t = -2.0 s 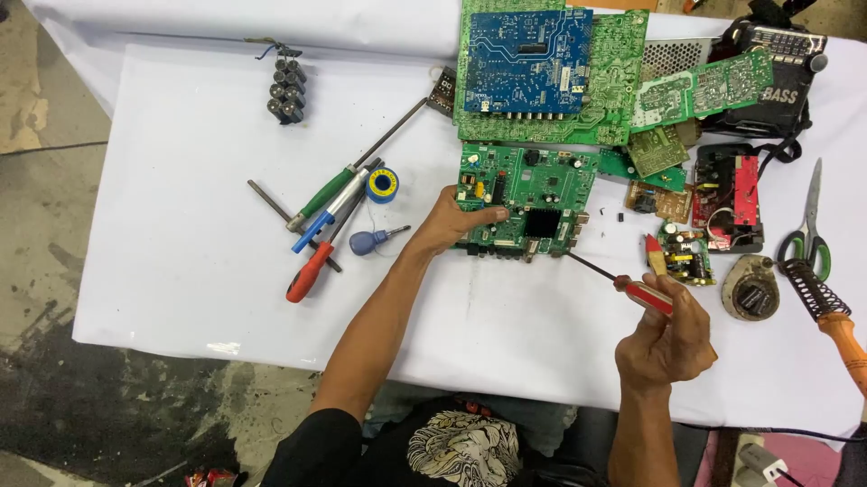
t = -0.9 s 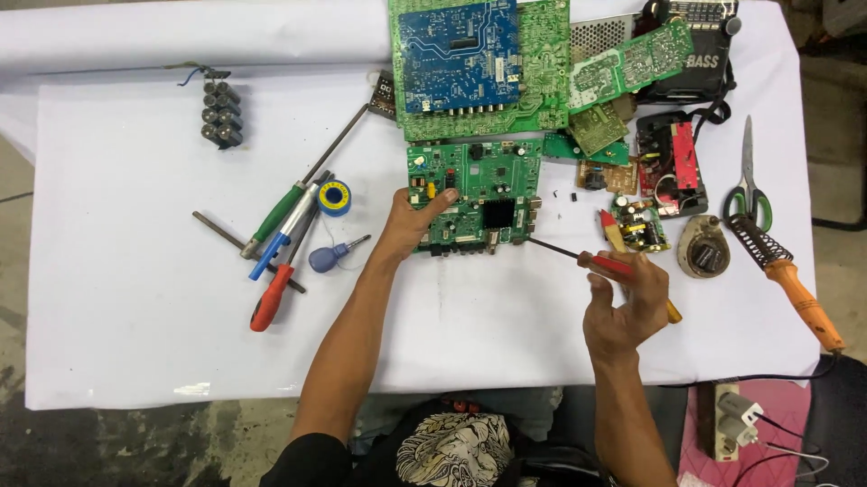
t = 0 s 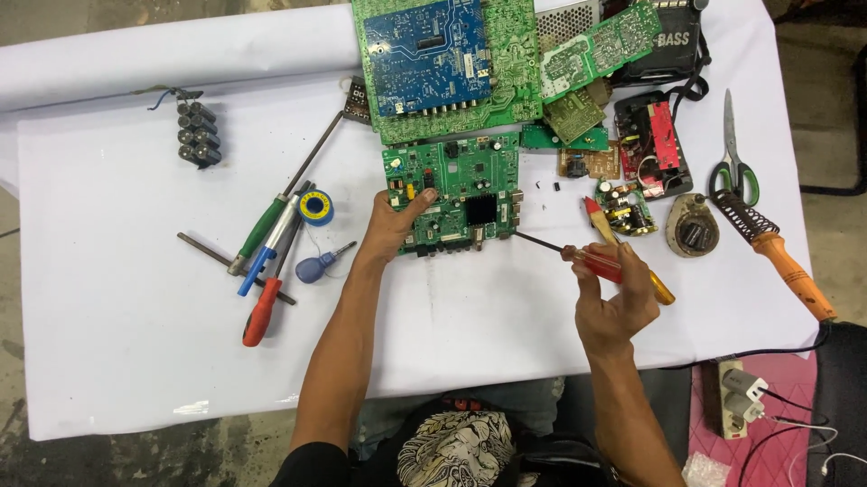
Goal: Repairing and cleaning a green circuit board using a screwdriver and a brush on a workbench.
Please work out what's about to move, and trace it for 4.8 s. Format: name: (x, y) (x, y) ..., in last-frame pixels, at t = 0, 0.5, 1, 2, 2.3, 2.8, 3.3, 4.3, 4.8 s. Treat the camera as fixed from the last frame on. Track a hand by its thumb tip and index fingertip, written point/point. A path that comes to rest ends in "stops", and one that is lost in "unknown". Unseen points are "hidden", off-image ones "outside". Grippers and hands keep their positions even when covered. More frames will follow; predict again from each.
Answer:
long screwdriver with translucent red handle: (573, 254) (573, 254) (584, 254) (616, 166) (612, 155) (605, 155) (585, 153) (592, 153) (583, 145)
right hand: (579, 265)/(624, 245) (583, 263)/(631, 243) (587, 260)/(642, 237) (644, 162)/(705, 139) (638, 151)/(700, 133) (622, 158)/(692, 131) (619, 163)/(677, 117) (627, 158)/(666, 125) (619, 149)/(650, 115)

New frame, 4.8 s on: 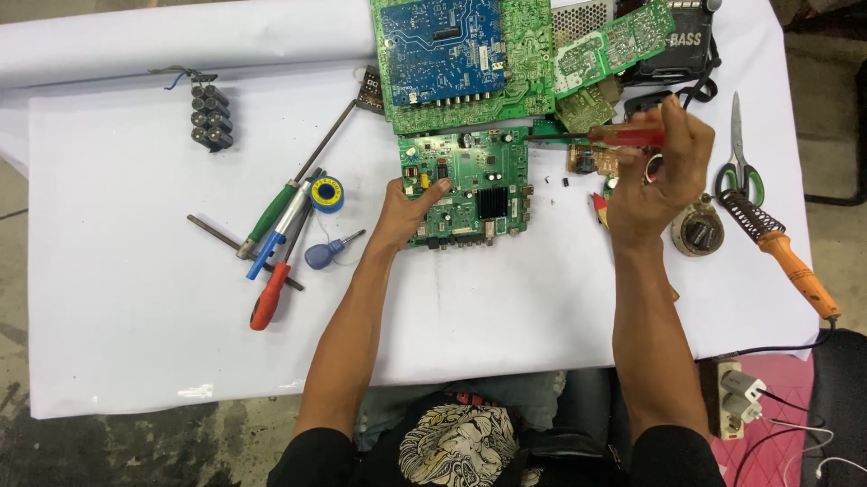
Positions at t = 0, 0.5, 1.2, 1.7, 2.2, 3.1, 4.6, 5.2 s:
long screwdriver with translucent red handle: (600, 134) (594, 143) (597, 144) (595, 142) (596, 136) (595, 146) (462, 156) (437, 161)
left hand: (448, 181)/(421, 204) (450, 185)/(436, 189) (450, 185)/(432, 197) (448, 185)/(439, 193) (449, 187)/(439, 190) (448, 185)/(437, 194) (453, 191)/(445, 168) (452, 190)/(445, 169)
right hand: (637, 138)/(669, 104) (639, 147)/(684, 115) (642, 148)/(680, 106) (635, 135)/(664, 112) (641, 147)/(678, 99) (628, 145)/(692, 115) (467, 163)/(505, 126) (441, 174)/(445, 140)

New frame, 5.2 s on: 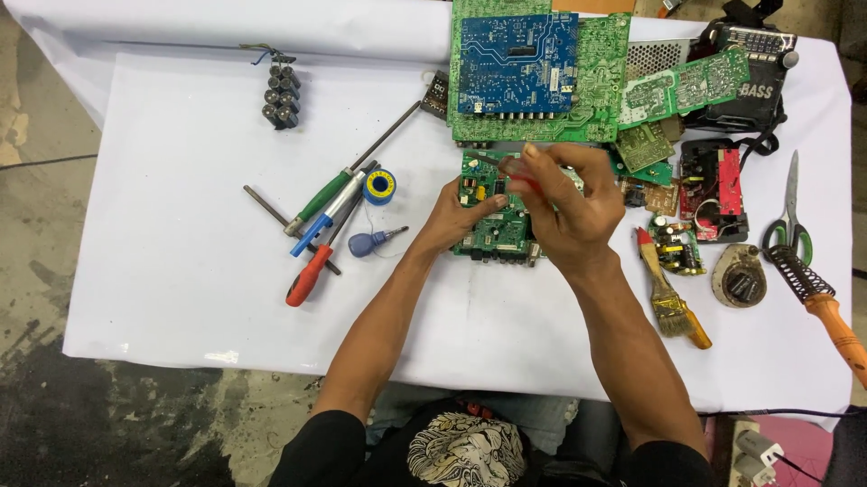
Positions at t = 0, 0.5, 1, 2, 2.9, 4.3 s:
long screwdriver with translucent red handle: (515, 169) (512, 158) (511, 158) (513, 151) (507, 150) (507, 261)
right hand: (514, 182)/(528, 150) (535, 172)/(541, 124) (521, 169)/(540, 131) (526, 149)/(536, 128) (500, 165)/(526, 121) (515, 273)/(532, 252)

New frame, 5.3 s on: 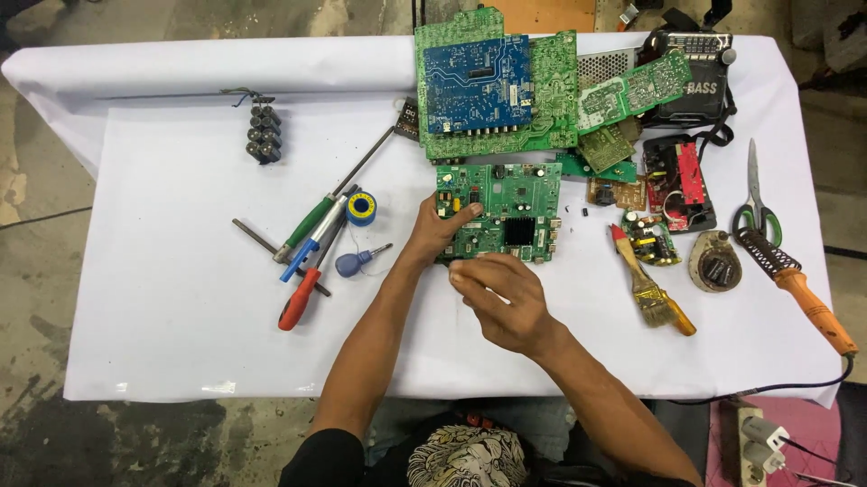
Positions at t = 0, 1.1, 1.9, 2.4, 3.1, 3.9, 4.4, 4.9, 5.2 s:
long screwdriver with translucent red handle: (457, 269) (454, 266) (452, 267) (460, 270) (459, 269) (458, 268) (463, 272) (502, 275) (644, 228)
left hand: (480, 210)/(472, 196) (478, 210)/(472, 194) (476, 210)/(469, 202) (479, 210)/(472, 202) (477, 210)/(470, 202) (475, 212)/(469, 198) (476, 213)/(470, 201) (471, 211)/(468, 197) (479, 210)/(456, 220)
right hand: (460, 294)/(447, 282) (460, 298)/(450, 271) (451, 310)/(446, 271) (453, 294)/(448, 282) (456, 296)/(453, 276) (466, 293)/(453, 270) (456, 298)/(459, 273) (505, 281)/(531, 239) (690, 236)/(727, 220)

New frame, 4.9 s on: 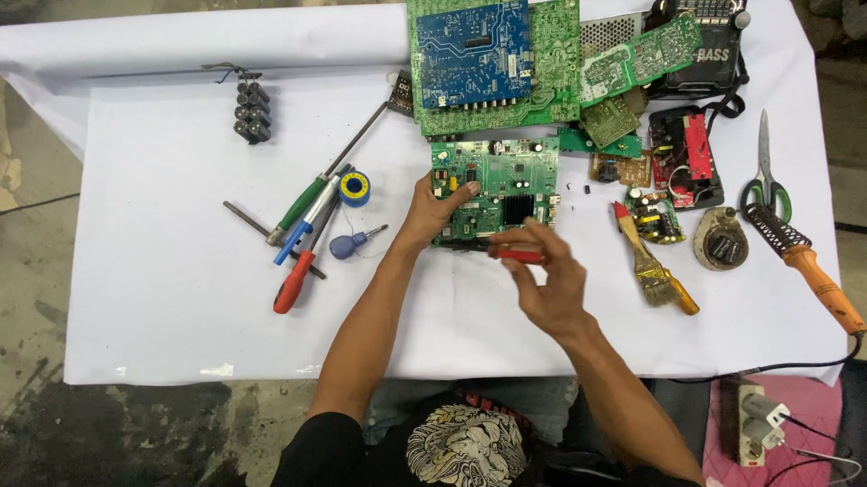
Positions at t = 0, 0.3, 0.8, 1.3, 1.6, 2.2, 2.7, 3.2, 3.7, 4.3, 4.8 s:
long screwdriver with translucent red handle: (499, 252) (648, 201) (602, 196) (624, 200) (650, 190) (653, 201) (636, 224) (619, 223) (621, 221) (632, 215) (551, 249)
left hand: (469, 188)/(466, 173) (476, 185)/(452, 197) (475, 186)/(463, 193) (478, 192)/(466, 190) (478, 191)/(466, 190) (477, 189)/(462, 188) (490, 199)/(439, 166) (471, 206)/(445, 165) (509, 264)/(499, 222) (479, 209)/(458, 178) (531, 248)/(533, 229)
right hand: (503, 258)/(529, 214) (697, 208)/(736, 191) (640, 203)/(672, 190) (675, 208)/(691, 198) (697, 203)/(726, 195) (711, 213)/(712, 209) (685, 234)/(700, 231) (662, 229)/(681, 224) (663, 231)/(674, 227) (671, 234)/(691, 230) (551, 253)/(575, 246)

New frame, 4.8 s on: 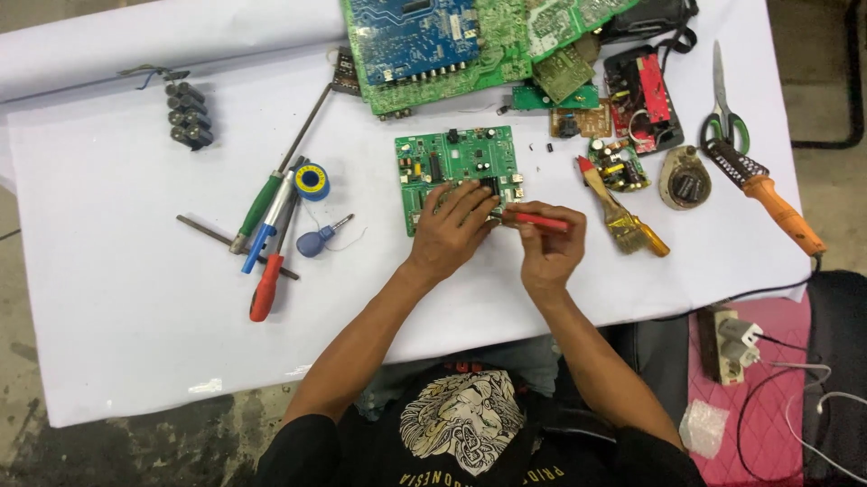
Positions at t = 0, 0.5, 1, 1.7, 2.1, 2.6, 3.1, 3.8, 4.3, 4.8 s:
long screwdriver with translucent red handle: (520, 218) (477, 238) (416, 215) (417, 216) (411, 216) (419, 216) (443, 218) (442, 211) (436, 214) (435, 212)
screwdriver with yellow handle: (634, 222) (634, 222) (616, 208) (626, 225) (651, 221) (573, 168) (511, 169) (550, 185) (564, 178) (556, 178)
wooden paintbrush with red tip: (612, 208) (612, 208) (618, 191) (583, 209) stops
left hand: (501, 218)/(501, 199) (467, 204)/(470, 192) (437, 185)/(438, 171) (440, 186)/(441, 173) (432, 198)/(423, 184) (440, 189)/(442, 179) (455, 194)/(455, 179) (458, 185)/(461, 173) stops
right hand: (520, 222)/(544, 211) (548, 216)/(570, 188) (612, 203)/(627, 194) (636, 228)/(634, 211) (654, 238)/(666, 221) (603, 175)/(593, 156) (491, 169)/(493, 160) (521, 163)/(514, 162) (536, 158)/(524, 158) (525, 160)/(517, 161)

